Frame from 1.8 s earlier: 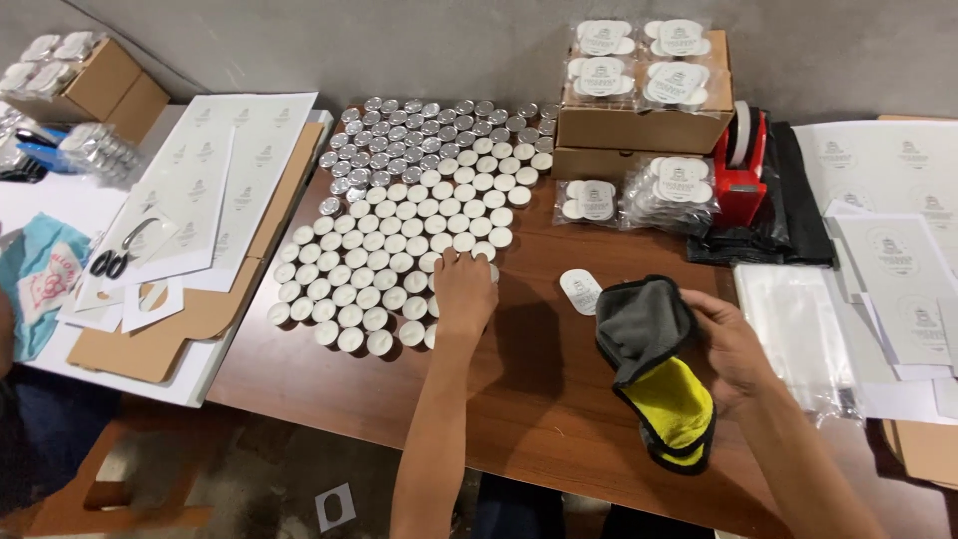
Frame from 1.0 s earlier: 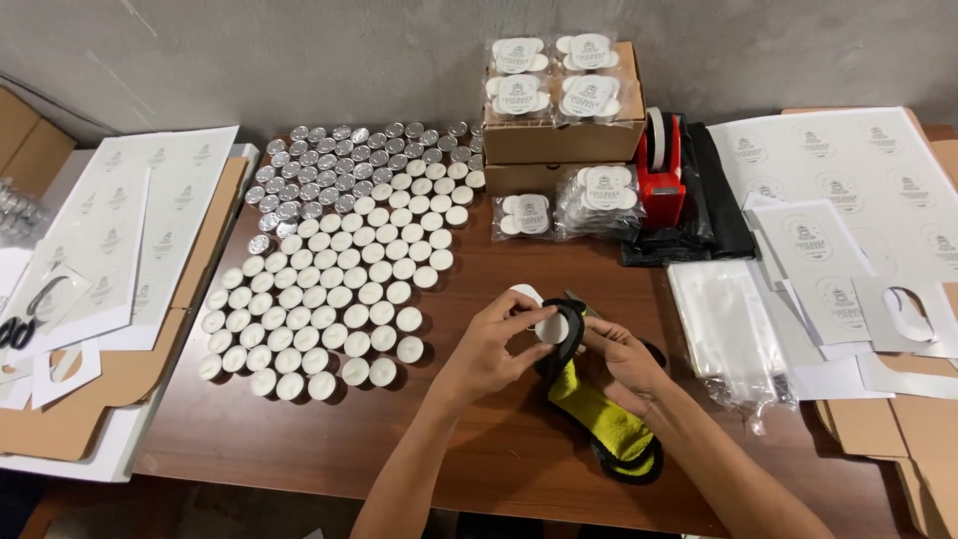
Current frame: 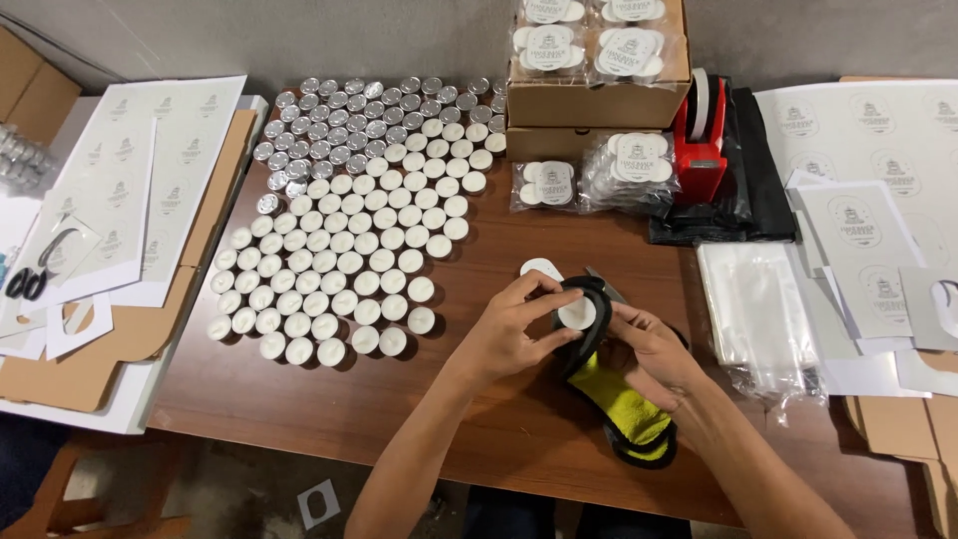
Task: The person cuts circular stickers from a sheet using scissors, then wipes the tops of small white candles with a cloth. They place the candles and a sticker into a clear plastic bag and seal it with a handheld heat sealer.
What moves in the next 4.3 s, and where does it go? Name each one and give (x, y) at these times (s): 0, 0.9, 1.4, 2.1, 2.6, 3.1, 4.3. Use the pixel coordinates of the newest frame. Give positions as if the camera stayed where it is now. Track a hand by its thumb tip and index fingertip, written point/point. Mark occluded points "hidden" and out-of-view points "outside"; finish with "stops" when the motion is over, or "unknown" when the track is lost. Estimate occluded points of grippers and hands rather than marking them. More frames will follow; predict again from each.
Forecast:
gray and yellow cloth: (617, 382) (619, 357) (619, 356) (620, 371) (623, 380) (619, 381) (621, 352)
white tealight candle: (576, 311) (504, 304) (525, 296) stops
white tealight candle: (439, 246) (439, 246) (438, 246) (559, 293) (584, 316) (586, 319) (496, 257)
left hand: (577, 330)/(582, 293) (503, 312)/(510, 281) (447, 258)/(428, 250) (571, 321)/(560, 276) (589, 334)/(592, 297) (591, 337)/(592, 301) (505, 274)/(493, 225)
right hand: (597, 312)/(577, 316) (651, 291)/(659, 294) (647, 294)/(652, 294) (608, 307)/(600, 303) (603, 311)/(580, 311) (612, 319)/(580, 314) (662, 281)/(660, 290)

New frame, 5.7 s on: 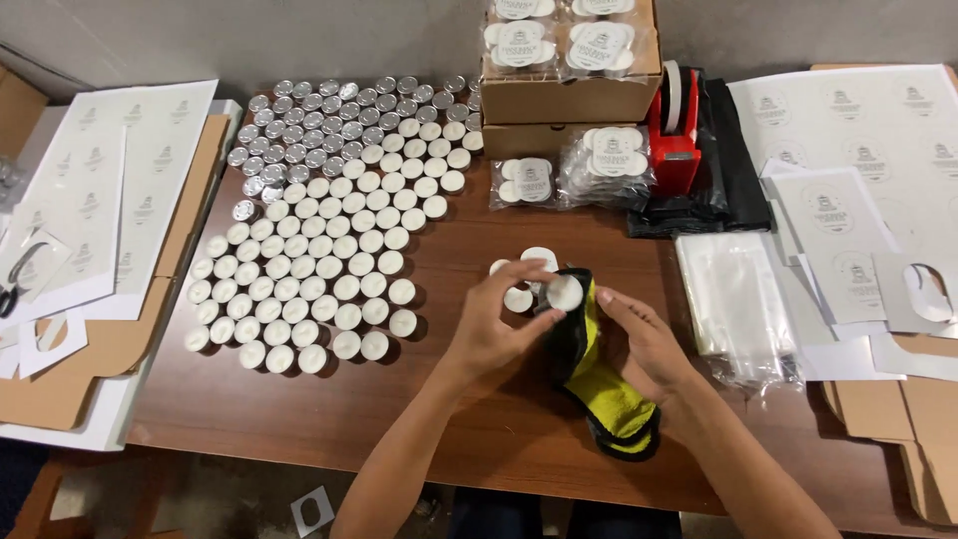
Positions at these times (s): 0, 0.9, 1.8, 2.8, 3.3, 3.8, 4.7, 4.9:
white tealight candle: (563, 292) (564, 310) (493, 249) (515, 276) stops
white tealight candle: (401, 322) (401, 322) (401, 322) (404, 326) (425, 326) (572, 313) stops
left hand: (563, 314)/(550, 274) (564, 324)/(564, 291) (499, 267)/(483, 239) (400, 300)/(379, 300) (439, 336)/(417, 321) (571, 331)/(575, 295) stops
right hand: (596, 291)/(573, 288) (592, 310)/(570, 297) (624, 285)/(621, 289) (621, 294)/(622, 294) (611, 299)/(608, 301) (602, 316)/(583, 294) (594, 307)/(577, 312) (584, 294)/(581, 317)

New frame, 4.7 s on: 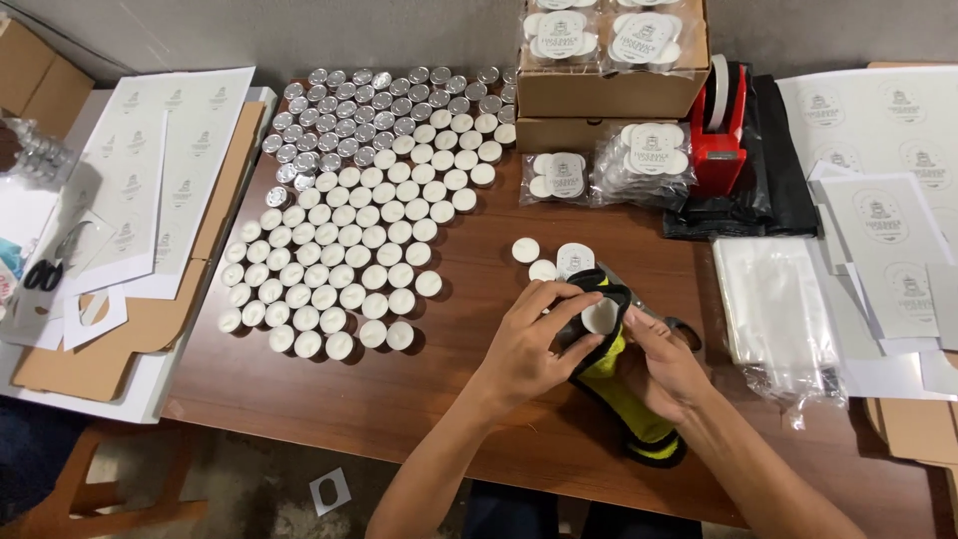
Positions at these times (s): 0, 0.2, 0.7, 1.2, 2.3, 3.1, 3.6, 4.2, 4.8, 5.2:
gray and yellow cloth: (621, 374) (623, 376) (630, 353) (611, 351) (923, 517) stops
white tealight candle: (599, 316) (599, 315) (489, 267) (510, 282) stops
black-handled scissors: (666, 323) (666, 323) (666, 323) (666, 323) (709, 357) (677, 335) stops
clear plastic bag: hidden hidden hidden hidden hidden (803, 347) (804, 356) (804, 381) (800, 384) (814, 410)
left hand: (598, 330)/(600, 295) (599, 327)/(601, 294) (497, 278)/(487, 255) (516, 298)/(506, 272) (718, 372)/(725, 336) (760, 368)/(785, 338) (753, 386)/(776, 334) (748, 372)/(766, 331) (757, 382)/(767, 333) (748, 362)/(766, 333)
right hand: (622, 307)/(605, 311) (614, 292)/(609, 316) (662, 311)/(657, 282) (631, 401)/(627, 381) (817, 411)/(814, 401) (816, 406)/(815, 397) (819, 406)/(823, 406) (846, 444)/(851, 443) (831, 435)/(830, 432) (846, 475)/(857, 466)

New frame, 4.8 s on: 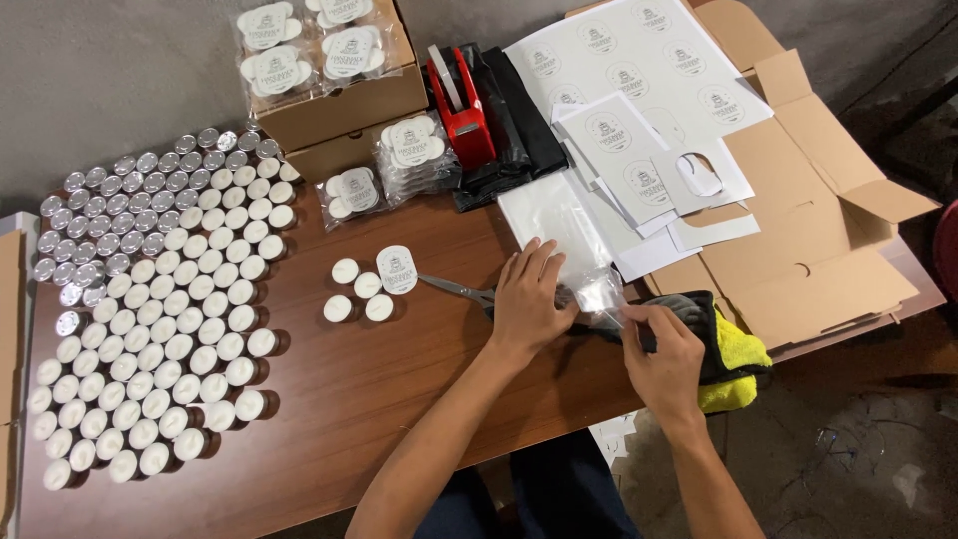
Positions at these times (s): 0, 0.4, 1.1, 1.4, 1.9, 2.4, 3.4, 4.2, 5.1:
black-handled scissors: (470, 293) (470, 293) (470, 293) (470, 293) (470, 293) (477, 302) (573, 238) stops
clear plastic bag: (593, 287) (608, 303) (601, 296) (630, 320) (601, 321) (400, 283) (413, 284) (368, 279) (370, 302)
left hand: (573, 299)/(562, 257) (562, 286)/(560, 258) (579, 294)/(567, 258) (576, 279)/(563, 258) (513, 306)/(526, 258) (370, 296)/(368, 271) (376, 295)/(380, 281) (351, 284)/(357, 280) (316, 312)/(349, 266)
right hand: (625, 317)/(621, 315) (644, 342)/(646, 332) (635, 328)/(621, 318) (680, 356)/(678, 343) (682, 323)/(666, 306) (483, 331)/(487, 289) (497, 269)/(510, 254) (410, 282)/(414, 284) (389, 317)/(369, 272)

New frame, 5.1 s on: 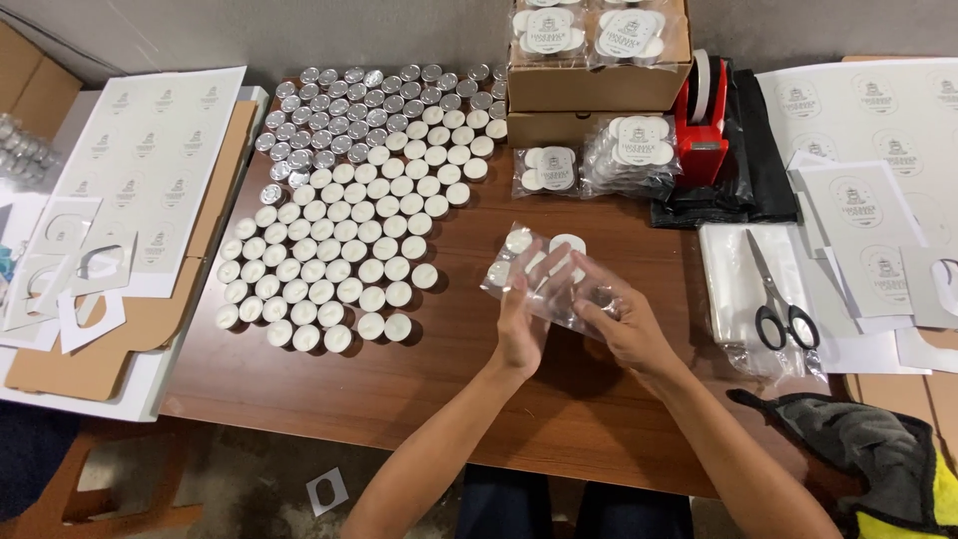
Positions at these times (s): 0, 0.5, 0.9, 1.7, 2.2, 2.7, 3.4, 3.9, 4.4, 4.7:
white tealight candle: (545, 288) (545, 288) (553, 290) (572, 297) (550, 296) (553, 280) (542, 264) (544, 273) (478, 245) (487, 248)
white tealight candle: (535, 262) (535, 262) (535, 262) (535, 262) (535, 262) (535, 262) (535, 262) (535, 262) (535, 262) (554, 268)
clear plastic bag: (551, 281) (509, 281) (503, 280) (502, 280) (534, 301) (558, 292) (551, 294) (567, 301) (518, 262) (522, 267)
left hand: (514, 273)/(541, 239) (445, 259)/(481, 232) (437, 257)/(473, 229) (439, 256)/(473, 230) (492, 266)/(521, 240) (514, 290)/(522, 245) (521, 298)/(549, 252) (517, 268)/(548, 264) (456, 241)/(480, 225) (464, 246)/(491, 226)
right hand: (571, 304)/(569, 254) (578, 291)/(572, 303) (549, 317)/(568, 289) (564, 313)/(581, 282) (554, 314)/(560, 282) (560, 298)/(568, 285) (594, 301)/(561, 283) (604, 298)/(568, 290) (582, 280)/(581, 260) (548, 285)/(549, 258)

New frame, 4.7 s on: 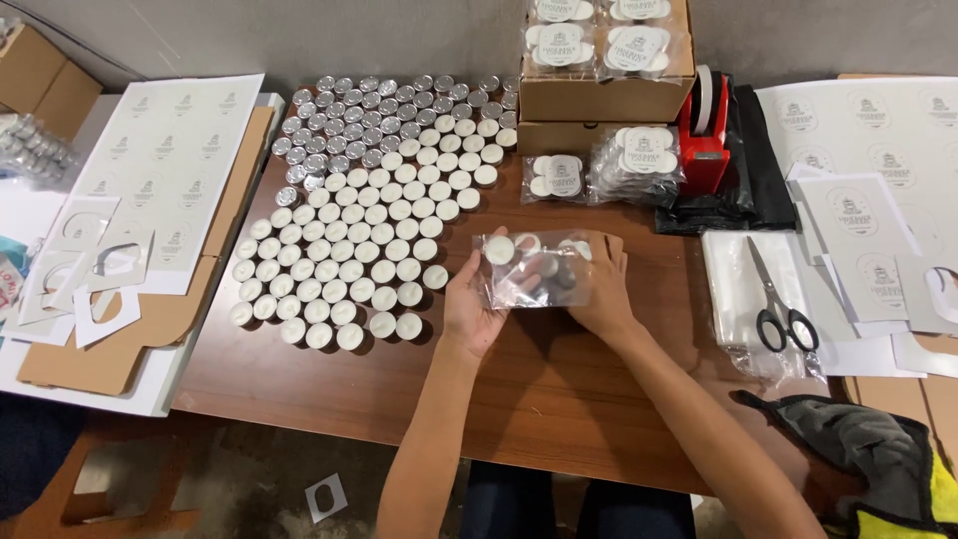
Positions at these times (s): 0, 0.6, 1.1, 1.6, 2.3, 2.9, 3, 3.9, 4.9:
white tealight candle: (498, 250) (535, 266) (556, 276) (551, 271) (464, 242) (536, 264) (542, 268) (542, 270) (481, 249)
white tealight candle: (564, 271) (612, 286) (591, 282) (583, 274) (493, 231) (566, 265) (572, 268) (573, 269) (510, 242)
white tealight candle: (509, 273) (509, 273) (509, 273) (509, 273) (560, 272) (613, 271) (604, 282) (577, 300) (491, 275)
clear plastic bag: (531, 269) (570, 292) (589, 299) (590, 295) (505, 249) (573, 284) (575, 288) (577, 287) (515, 252)
left hand: (477, 248)/(502, 230) (512, 257)/(540, 245) (540, 273)/(558, 259) (538, 273)/(549, 257) (443, 247)/(463, 225) (513, 258)/(536, 243) (518, 260)/(543, 245) (516, 269)/(541, 256) (463, 258)/(477, 234)
right hand: (555, 288)/(557, 262) (612, 306)/(619, 268) (600, 306)/(605, 269) (606, 282)/(608, 278) (500, 293)/(534, 267) (613, 292)/(624, 255) (607, 304)/(608, 268) (615, 293)/(603, 294) (573, 272)/(576, 253)

